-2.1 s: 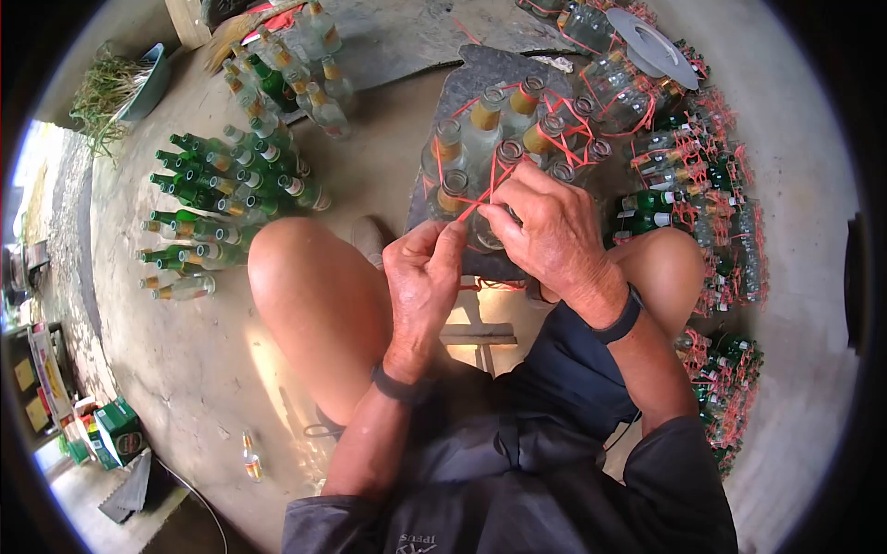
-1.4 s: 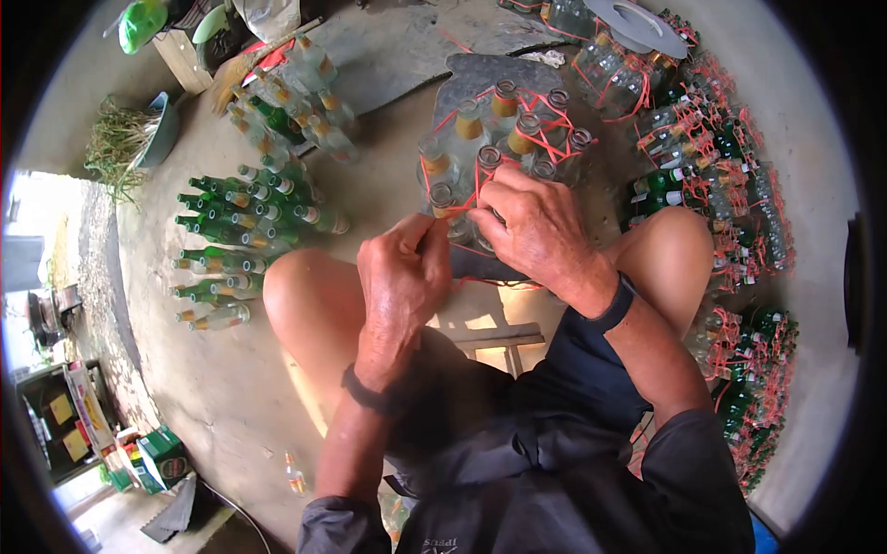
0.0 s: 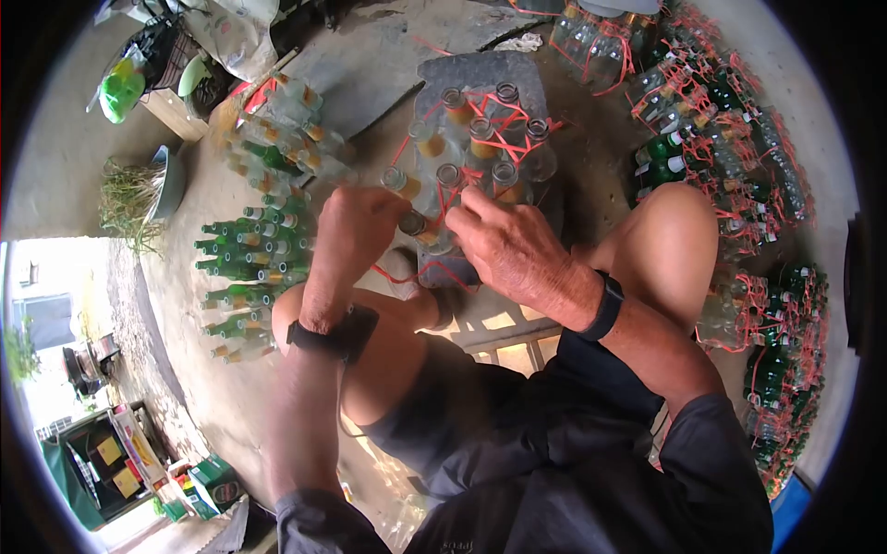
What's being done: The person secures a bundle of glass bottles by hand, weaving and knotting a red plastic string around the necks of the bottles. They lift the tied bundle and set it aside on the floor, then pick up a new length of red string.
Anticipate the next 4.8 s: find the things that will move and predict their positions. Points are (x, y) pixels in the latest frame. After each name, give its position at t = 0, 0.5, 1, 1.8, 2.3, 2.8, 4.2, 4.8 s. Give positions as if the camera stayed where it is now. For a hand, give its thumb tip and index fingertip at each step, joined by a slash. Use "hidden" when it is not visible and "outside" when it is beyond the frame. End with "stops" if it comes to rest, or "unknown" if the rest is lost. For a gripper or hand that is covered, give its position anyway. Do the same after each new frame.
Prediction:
bundle of clear glass bottles: (467, 166) (466, 167) (461, 164) (461, 171) (449, 174) (437, 172) (453, 168) (453, 168)
red plastic string: (441, 215) (497, 199) (496, 195) (478, 234) (475, 233) (460, 224) (473, 222) (480, 215)
left hand: (402, 207)/(401, 204) (466, 231)/(461, 244) (474, 227)/(474, 238) (471, 253)/(474, 250) (474, 233)/(482, 235) (474, 218)/(484, 228) (464, 220)/(485, 240) (467, 222)/(487, 239)
right hand: (469, 233)/(467, 226) (530, 200)/(519, 199) (539, 191)/(522, 185) (537, 190)/(515, 183) (519, 195)/(492, 189) (472, 215)/(462, 221) (493, 194)/(483, 189) (493, 174)/(504, 158)

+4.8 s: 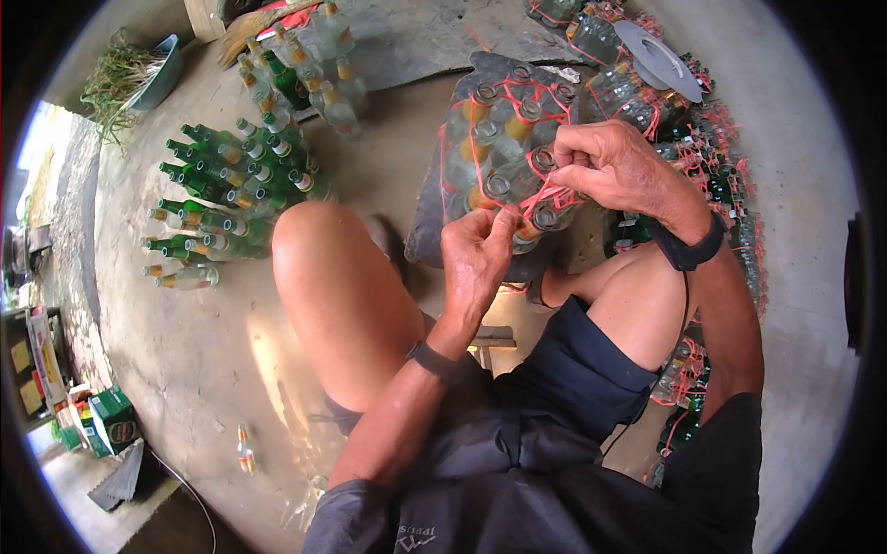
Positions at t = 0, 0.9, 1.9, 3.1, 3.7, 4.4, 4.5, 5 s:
red plastic string: (529, 205) (528, 203) (518, 207) (496, 213) (494, 213) (522, 199) (522, 197) (509, 195)
left hand: (513, 207)/(518, 231) (511, 209)/(520, 228) (494, 226)/(494, 253) (470, 236)/(471, 253) (466, 235)/(466, 253) (502, 185)/(487, 195) (507, 170)/(487, 177) (483, 166)/(479, 166)
right hand: (562, 174)/(578, 165) (543, 137)/(545, 136) (550, 145)/(540, 142) (526, 228)/(543, 210) (527, 225)/(539, 204) (529, 223)/(542, 212) (529, 224)/(542, 214) (529, 231)/(546, 222)

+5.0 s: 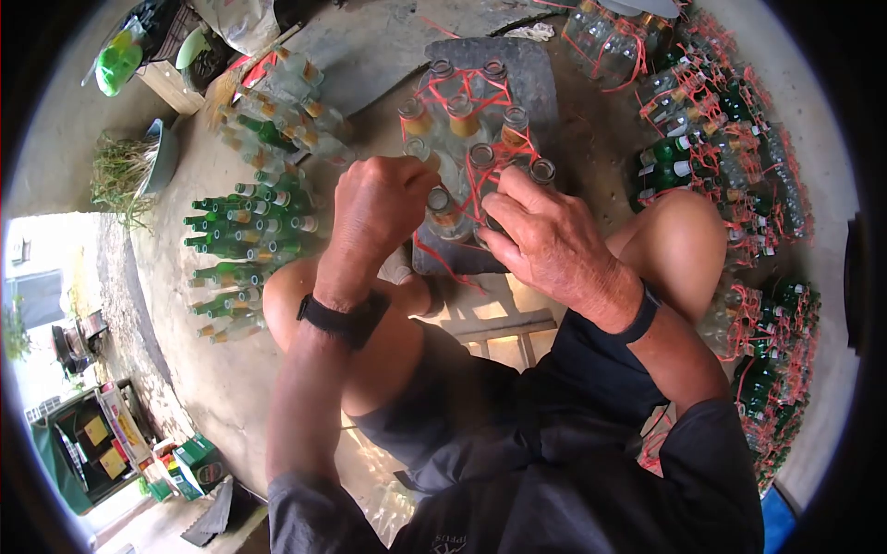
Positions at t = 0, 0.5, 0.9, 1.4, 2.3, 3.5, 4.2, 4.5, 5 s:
red plastic string: (468, 198) (483, 195) (518, 171) (481, 207) (484, 205) (483, 197) (482, 194) (483, 193) (491, 192)
left hand: (430, 179)/(430, 178) (433, 192)/(430, 192) (485, 206)/(481, 213) (464, 216)/(467, 213) (475, 205)/(480, 209) (485, 196)/(497, 227) stops
right hand: (491, 234)/(504, 220) (506, 224)/(510, 203) (557, 183)/(547, 162) (555, 180)/(549, 161) (517, 194)/(492, 193) (517, 209)/(517, 203) (505, 199)/(498, 196) (511, 186)/(496, 188) (513, 177)/(502, 172)

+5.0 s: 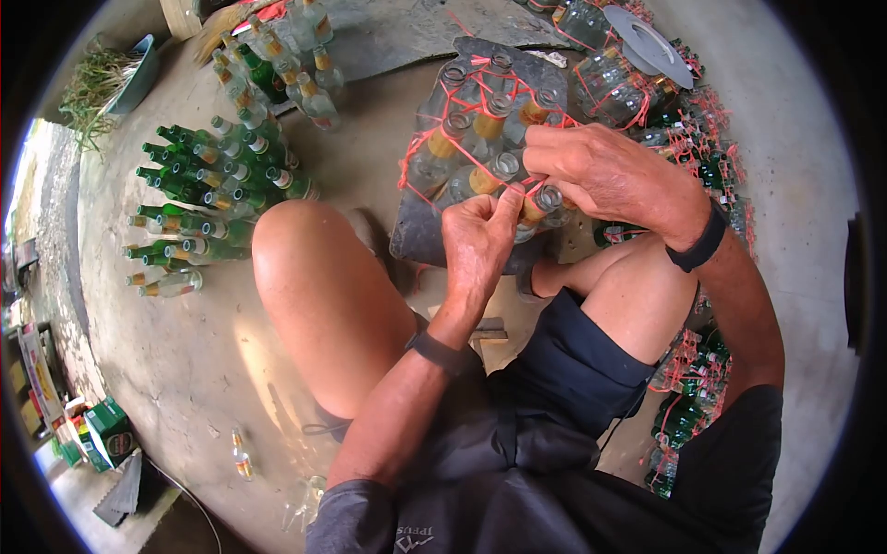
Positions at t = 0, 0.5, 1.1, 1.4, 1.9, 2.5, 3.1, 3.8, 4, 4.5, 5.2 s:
red plastic string: (527, 188) (527, 186) (536, 187) (536, 184) (534, 178) (528, 182) (520, 191) (518, 193) (518, 193) (517, 194) (503, 196)
left hand: (519, 190)/(518, 225) (516, 188)/(513, 230) (521, 192)/(522, 217) (519, 192)/(521, 210) (520, 190)/(520, 206) (520, 189)/(519, 204) (504, 202)/(502, 219) (499, 210)/(499, 224) (498, 209)/(496, 226) (495, 209)/(494, 219) (481, 211)/(480, 219)
right hand: (559, 180)/(553, 172) (549, 175)/(545, 169) (573, 162)/(576, 154) (571, 146)/(578, 137) (569, 127)/(566, 121) (562, 123)/(554, 119) (561, 135)/(549, 129) (547, 154)/(550, 140) (547, 156)/(547, 150) (541, 161)/(534, 139) (533, 211)/(547, 145)

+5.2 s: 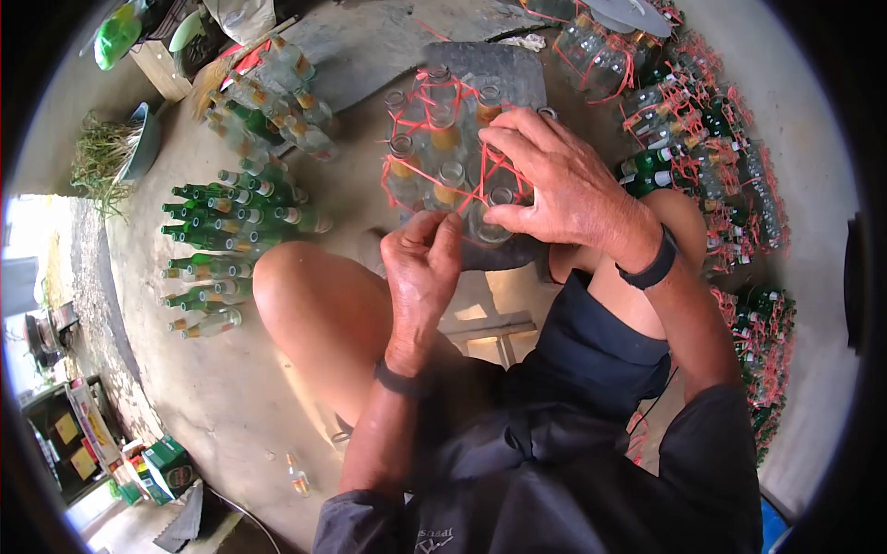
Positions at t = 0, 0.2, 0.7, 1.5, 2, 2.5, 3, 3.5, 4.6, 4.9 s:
red plastic string: (473, 195) (468, 194) (476, 186) (463, 181) (463, 186) (467, 188) (467, 187) (431, 183) (431, 176) (432, 173)
left hand: (452, 215)/(457, 222) (446, 212)/(454, 219) (454, 171)/(452, 172) (447, 149)/(438, 143) (426, 164)/(420, 164) (417, 175)/(414, 179) (419, 186)/(423, 182) (419, 188)/(422, 189) (427, 169)/(437, 179) (431, 173)/(439, 185)
right hand: (499, 204)/(493, 137) (500, 200)/(493, 137) (498, 205)/(499, 151) (502, 215)/(491, 151) (505, 205)/(503, 158) (511, 199)/(503, 151) (510, 201)/(491, 139) (506, 200)/(491, 138) (473, 158)/(428, 168) (469, 158)/(437, 165)

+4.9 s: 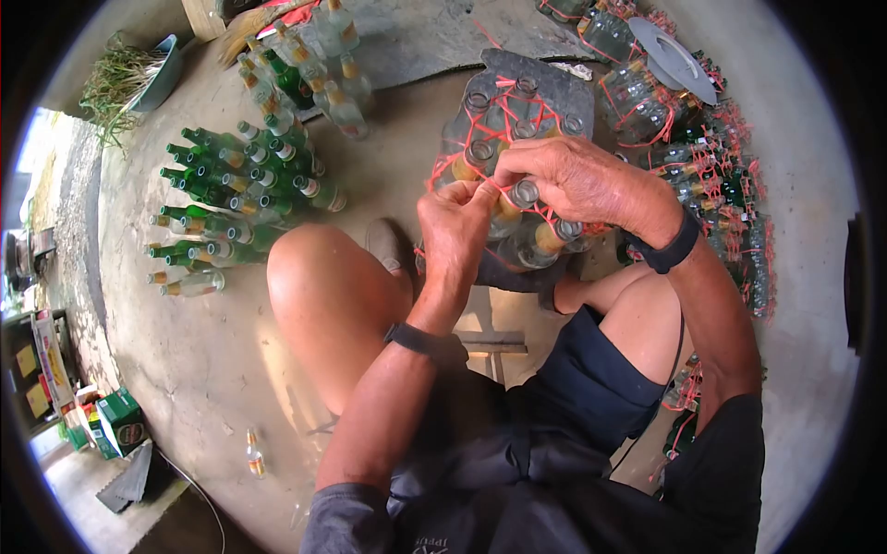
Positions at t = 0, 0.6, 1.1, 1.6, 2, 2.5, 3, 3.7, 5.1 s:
red plastic string: (495, 184) (503, 184) (504, 183) (505, 180) (508, 182) (512, 173) (508, 175) (506, 177) (495, 185)
left hand: (493, 183)/(494, 197) (491, 179)/(496, 193) (495, 182)/(498, 196) (499, 177)/(503, 193) (497, 177)/(501, 194) (495, 175)/(503, 193) (497, 173)/(504, 195) (493, 179)/(500, 193) (471, 205)/(473, 221)
right hand: (540, 181)/(505, 178) (539, 177)/(532, 168) (528, 170)/(527, 160) (513, 157)/(512, 154) (539, 181)/(549, 172) (538, 131)/(550, 118) (531, 117)/(536, 103) (524, 113)/(523, 106) (555, 246)/(562, 223)

